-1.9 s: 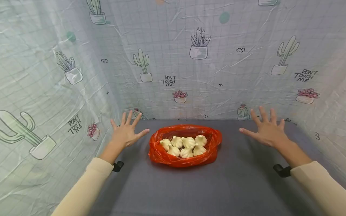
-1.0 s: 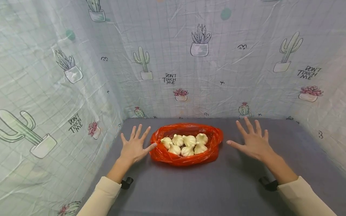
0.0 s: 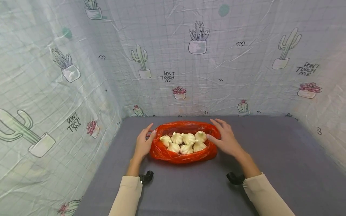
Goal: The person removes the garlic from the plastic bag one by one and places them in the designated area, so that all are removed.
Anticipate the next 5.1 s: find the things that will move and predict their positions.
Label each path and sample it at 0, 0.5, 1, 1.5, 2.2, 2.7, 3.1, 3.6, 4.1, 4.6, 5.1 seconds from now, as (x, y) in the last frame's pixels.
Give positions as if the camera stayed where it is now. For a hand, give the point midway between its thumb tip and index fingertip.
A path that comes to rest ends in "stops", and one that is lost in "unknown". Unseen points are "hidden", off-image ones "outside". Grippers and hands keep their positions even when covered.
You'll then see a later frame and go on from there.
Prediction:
white garlic bulb: (201, 136) (201, 136) (201, 136) (201, 136) (201, 136) (201, 136) (200, 137) (200, 136) (201, 134) (205, 130) (214, 127)
left hand: (153, 127) (154, 129) (154, 130) (155, 130) (155, 131) (157, 132) (157, 134) stops
right hand: (208, 128) (201, 126) (199, 128) (200, 131) (199, 135) (199, 136) (198, 136) (199, 135) (200, 131) (203, 127) (213, 123)

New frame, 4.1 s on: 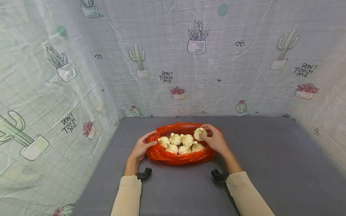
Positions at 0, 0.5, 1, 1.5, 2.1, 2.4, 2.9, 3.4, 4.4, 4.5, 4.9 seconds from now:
white garlic bulb: (200, 134) (204, 130) (213, 127) (221, 126) (228, 129) (229, 130) stops
right hand: (199, 131) (202, 127) (212, 124) (222, 123) (228, 126) (229, 127) (229, 129) (229, 129) (231, 122) (228, 121) (209, 126)

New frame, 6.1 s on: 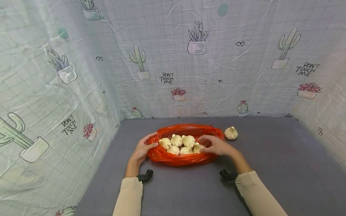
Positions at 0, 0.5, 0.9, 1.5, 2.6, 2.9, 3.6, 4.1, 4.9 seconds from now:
white garlic bulb: (199, 148) (200, 150) (200, 149) (203, 143) (217, 131) (224, 127) (236, 124) (243, 124) (247, 130)
right hand: (198, 147) (198, 150) (198, 150) (199, 141) (216, 127) (223, 124) (236, 121) (243, 121) (247, 127)

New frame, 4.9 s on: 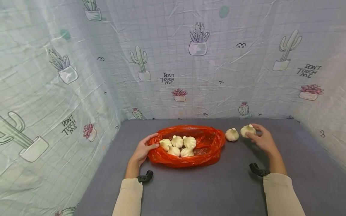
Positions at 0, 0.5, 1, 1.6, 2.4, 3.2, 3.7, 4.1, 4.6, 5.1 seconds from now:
right hand: (248, 128) (247, 131) (246, 132) (246, 133) (248, 132) (230, 121) (204, 131) (192, 140) (188, 149) (187, 156)

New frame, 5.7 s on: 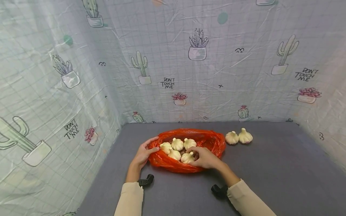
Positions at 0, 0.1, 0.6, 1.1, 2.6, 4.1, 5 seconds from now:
white garlic bulb: (188, 158) (188, 158) (189, 157) (190, 155) (203, 142) (233, 128) (252, 129)
right hand: (187, 160) (187, 160) (188, 158) (189, 156) (201, 143) (232, 127) (251, 127)

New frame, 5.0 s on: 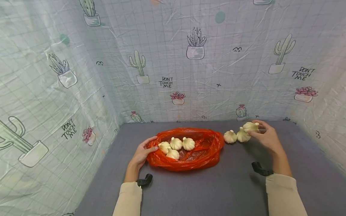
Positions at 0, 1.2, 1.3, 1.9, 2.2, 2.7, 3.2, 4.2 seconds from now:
white garlic bulb: (250, 128) (258, 138) stops
right hand: (249, 126) (258, 136) (258, 136) (259, 137) (259, 137) (259, 126) (232, 122) (191, 143)

